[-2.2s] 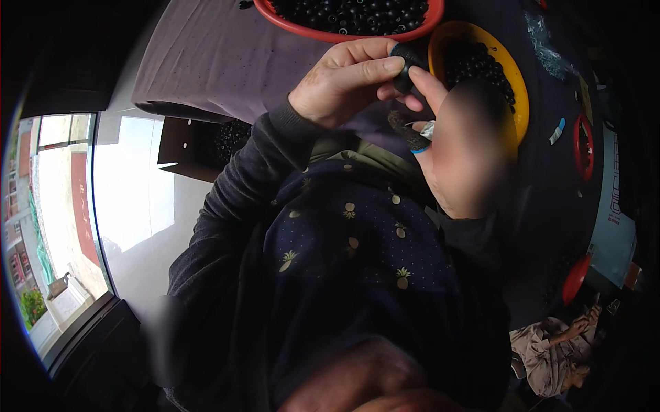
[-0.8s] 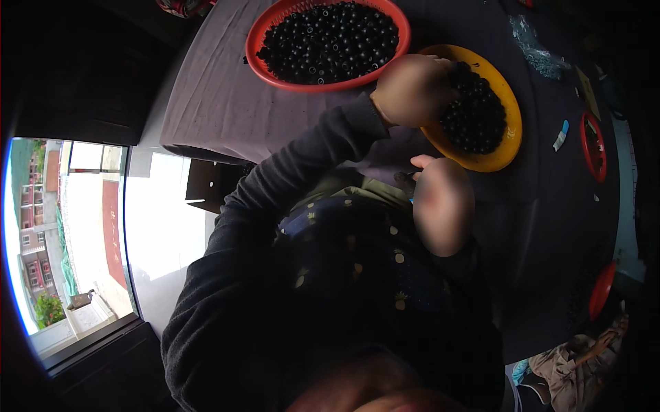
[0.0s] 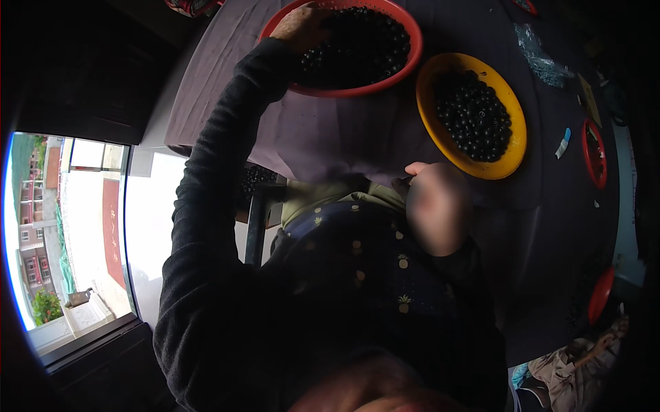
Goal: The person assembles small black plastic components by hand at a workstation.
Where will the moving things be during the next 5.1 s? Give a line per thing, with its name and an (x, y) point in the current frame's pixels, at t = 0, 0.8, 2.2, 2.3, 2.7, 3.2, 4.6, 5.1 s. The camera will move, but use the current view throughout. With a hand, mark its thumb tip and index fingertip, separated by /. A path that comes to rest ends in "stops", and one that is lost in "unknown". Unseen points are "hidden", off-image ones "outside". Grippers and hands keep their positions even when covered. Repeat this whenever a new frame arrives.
small trimming knife with white taped handle: hidden (404, 182) hidden hidden hidden (403, 106) (401, 169) (444, 191)
small round black plastic component: hidden hidden (371, 87) (369, 85) (365, 87) (374, 103) (370, 105) (433, 122)
left hand: (323, 30)/(325, 13) (329, 29)/(331, 18) (346, 80)/(371, 83) (347, 84)/(369, 82) (352, 83)/(370, 88) (356, 106)/(378, 91) (359, 100)/(389, 87) (429, 128)/(428, 109)
right hand: (404, 182)/(410, 168) (391, 181)/(395, 166) (376, 100)/(373, 73) (381, 100)/(376, 78) (374, 117)/(392, 85) (369, 120)/(394, 97) (388, 148)/(385, 108) (415, 176)/(442, 144)

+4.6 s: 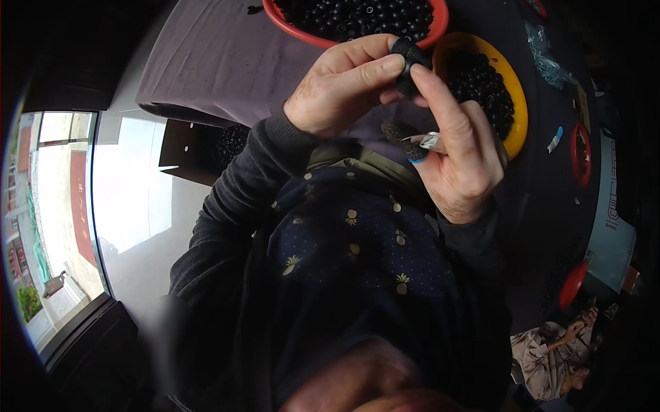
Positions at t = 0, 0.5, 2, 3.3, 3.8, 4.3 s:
small trimming knife with white taped handle: (431, 142) (463, 170) (432, 158) (454, 84) (464, 87) (450, 103)
small round black plastic component: (407, 68) (449, 97) hidden hidden hidden hidden
small round black plastic component: hidden hidden hidden (402, 53) (412, 58) (418, 54)
left hand: (399, 59)/(429, 54) (446, 103)/(445, 83) outside (386, 63)/(403, 59) (404, 63)/(412, 63) (396, 58)/(424, 46)
right hand: (414, 117)/(428, 75) (433, 151)/(469, 122) (417, 153)/(425, 133) (409, 79)/(410, 45) (409, 75)/(421, 52) (411, 78)/(432, 60)

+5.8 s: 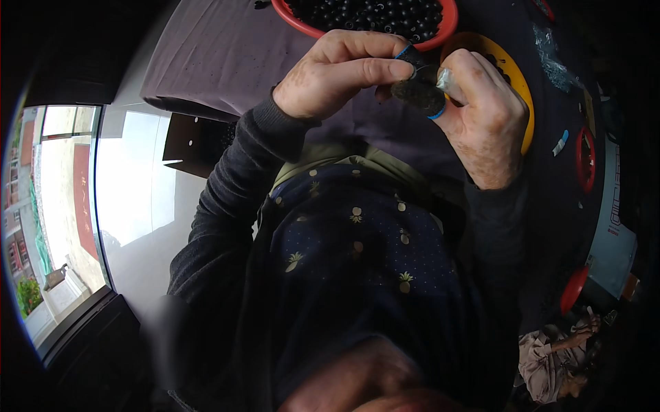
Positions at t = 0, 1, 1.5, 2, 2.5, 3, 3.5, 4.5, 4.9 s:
small trimming knife with white taped handle: (444, 80) (450, 105) (457, 84) (463, 83) (464, 87) (464, 86) (460, 82) (457, 90) (451, 95)
small round black plastic component: (418, 71) (415, 69) (426, 67) (431, 64) (430, 64) (429, 63) (428, 63) (422, 78) (418, 82)
left hand: (398, 74)/(420, 69) (392, 65)/(423, 67) (411, 64)/(431, 61) (410, 74)/(431, 44) unknown
right hand: (404, 89)/(443, 73) (415, 103)/(447, 75) (419, 79)/(451, 69) (417, 79)/(457, 69) (418, 84)/(459, 74) (430, 79)/(459, 78) (425, 77)/(458, 78) (417, 93)/(454, 79) (412, 100)/(448, 87)

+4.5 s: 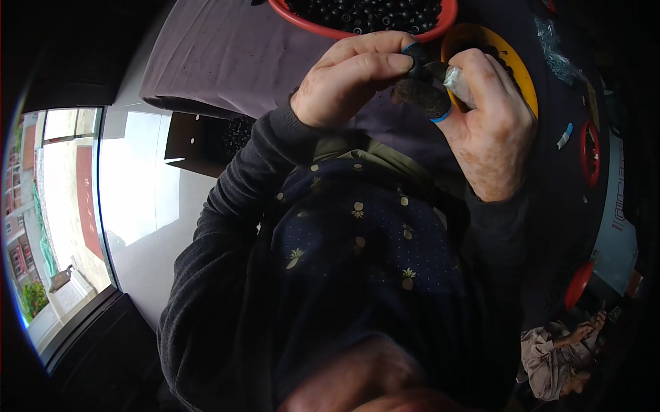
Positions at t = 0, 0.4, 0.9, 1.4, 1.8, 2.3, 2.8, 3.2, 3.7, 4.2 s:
small trimming knife with white taped handle: (455, 80) (449, 85) (448, 85) (448, 87) (451, 94) (454, 89) (434, 121) hidden hidden hidden
small round black plastic component: (419, 69) (415, 73) (413, 74) (415, 74) (412, 77) (414, 74) (419, 69) (457, 91) (486, 116) (483, 118)
left hand: (397, 59)/(432, 56) (390, 62)/(430, 62) (397, 47)/(437, 76) (399, 46)/(436, 73) (397, 52)/(428, 76) (398, 51)/(432, 70) (403, 50)/(434, 72) (444, 87)/(459, 84) (480, 106)/(487, 110) (479, 111)/(491, 111)
right hand: (414, 84)/(452, 70) (409, 91)/(446, 77) (414, 91)/(446, 77) (421, 88)/(453, 77) (418, 99)/(452, 82) (432, 86)/(455, 76) (423, 122)/(439, 103) (439, 149)/(458, 126) (474, 124)/(499, 125) (466, 129)/(484, 130)

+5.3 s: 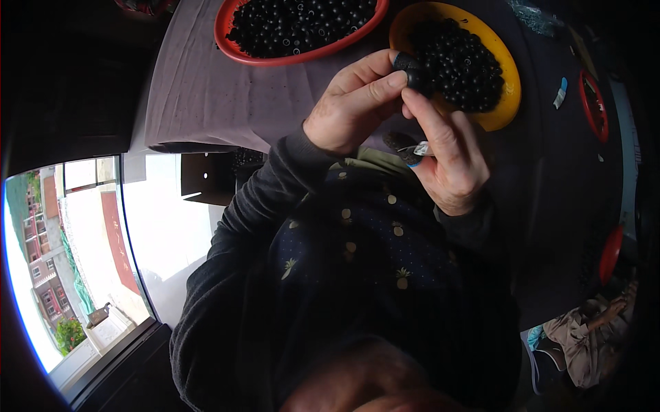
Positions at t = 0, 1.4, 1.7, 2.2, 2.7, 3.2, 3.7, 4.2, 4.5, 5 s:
small trimming knife with white taped handle: (421, 149) (434, 89) (444, 100) (432, 117) (436, 100) (427, 99) (430, 107) (437, 105) (434, 103) (434, 112)
small round black plastic component: (411, 79) (405, 81) (408, 83) (408, 106) (403, 89) (404, 97) stops
left hand: (397, 77)/(421, 65) (389, 79)/(414, 78) (392, 75)/(416, 87) (390, 88)/(409, 86) (385, 83)/(409, 82) (385, 84)/(402, 78) (382, 88)/(403, 87) (385, 83)/(407, 85) (385, 83)/(408, 87) (379, 82)/(405, 83)
right hand: (406, 127)/(416, 91) (402, 102)/(437, 81) (409, 108)/(441, 87) (422, 117)/(439, 109) (410, 114)/(439, 95) (421, 111)/(432, 93) (422, 111)/(431, 100) (423, 110)/(435, 91) (405, 108)/(437, 92) (425, 107)/(435, 106)

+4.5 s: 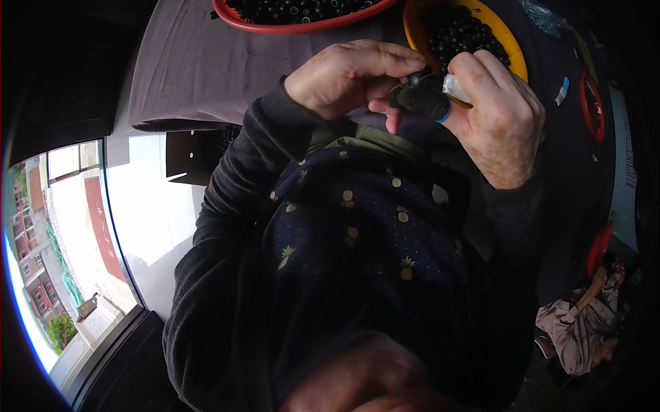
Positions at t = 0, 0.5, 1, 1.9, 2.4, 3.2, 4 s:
small trimming knife with white taped handle: (454, 87) (451, 95) hidden hidden hidden hidden (438, 111)
small round black plastic component: (418, 79) (418, 76) (417, 48) (420, 50) (415, 46) (423, 50) (415, 45)
left hand: (403, 60)/(423, 67) (397, 58)/(422, 63) (397, 44)/(429, 48) (399, 52)/(428, 44) (398, 37)/(423, 41) (403, 47)/(433, 42) (401, 38)/(426, 41)
right hand: (421, 88)/(457, 75) (441, 89)/(455, 89) (423, 79)/(455, 70) (415, 66)/(442, 62) (425, 66)/(452, 57) (415, 73)/(445, 70) (425, 90)/(427, 51)

